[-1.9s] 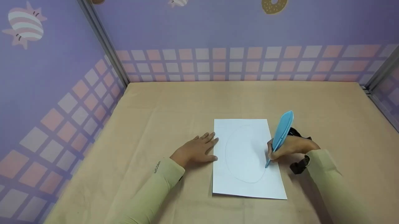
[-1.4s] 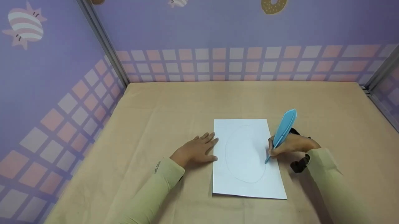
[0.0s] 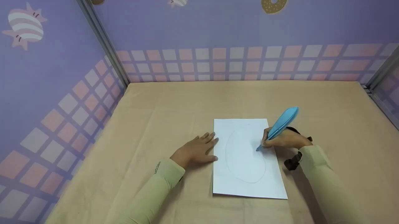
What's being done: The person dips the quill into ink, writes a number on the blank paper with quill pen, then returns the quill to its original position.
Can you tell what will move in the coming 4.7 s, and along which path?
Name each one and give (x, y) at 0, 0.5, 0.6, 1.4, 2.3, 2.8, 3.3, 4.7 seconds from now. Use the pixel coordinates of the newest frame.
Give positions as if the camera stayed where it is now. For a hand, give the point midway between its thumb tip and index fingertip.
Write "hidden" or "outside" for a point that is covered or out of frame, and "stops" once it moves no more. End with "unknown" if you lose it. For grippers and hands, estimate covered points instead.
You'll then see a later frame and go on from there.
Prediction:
blue feather quill pen: (279, 128) (275, 127) (274, 126) (267, 127) (264, 127) (263, 128) (263, 127) (259, 128)
right hand: (261, 143) (257, 142) (256, 141) (249, 140) (246, 141) (245, 141) (246, 141) (242, 142)

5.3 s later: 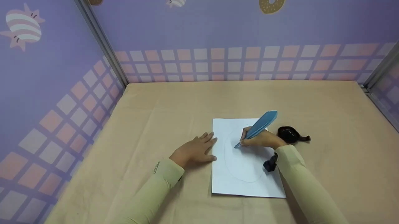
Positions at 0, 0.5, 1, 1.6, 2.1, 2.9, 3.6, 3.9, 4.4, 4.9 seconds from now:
blue feather quill pen: (257, 128) (255, 128) (254, 129) (253, 130) (250, 131) (250, 132) (247, 134) stops
right hand: (240, 142) (239, 142) (237, 142) (235, 143) (233, 145) (232, 146) (229, 148) stops

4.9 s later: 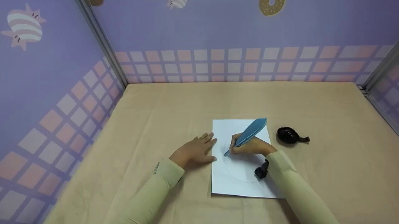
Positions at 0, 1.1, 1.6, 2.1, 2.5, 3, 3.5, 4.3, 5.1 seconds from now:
blue feather quill pen: (246, 136) (244, 136) (246, 136) (249, 135) (253, 134) (262, 136) (269, 139) (281, 142) (299, 143)
right hand: (229, 149) (228, 150) (228, 149) (230, 147) (233, 145) (239, 141) (246, 137) (261, 134) (280, 132)

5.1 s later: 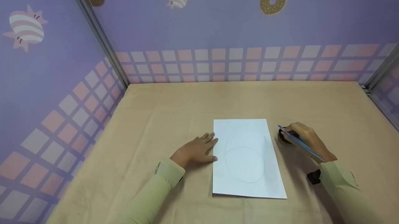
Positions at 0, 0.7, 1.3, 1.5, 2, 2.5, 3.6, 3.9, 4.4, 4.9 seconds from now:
blue feather quill pen: (300, 143) (317, 144) (320, 145) (320, 147) (320, 148) (318, 152) (310, 163) stops
right hand: (282, 132) (300, 135) (305, 138) (306, 139) (305, 140) (305, 141) (302, 144) stops

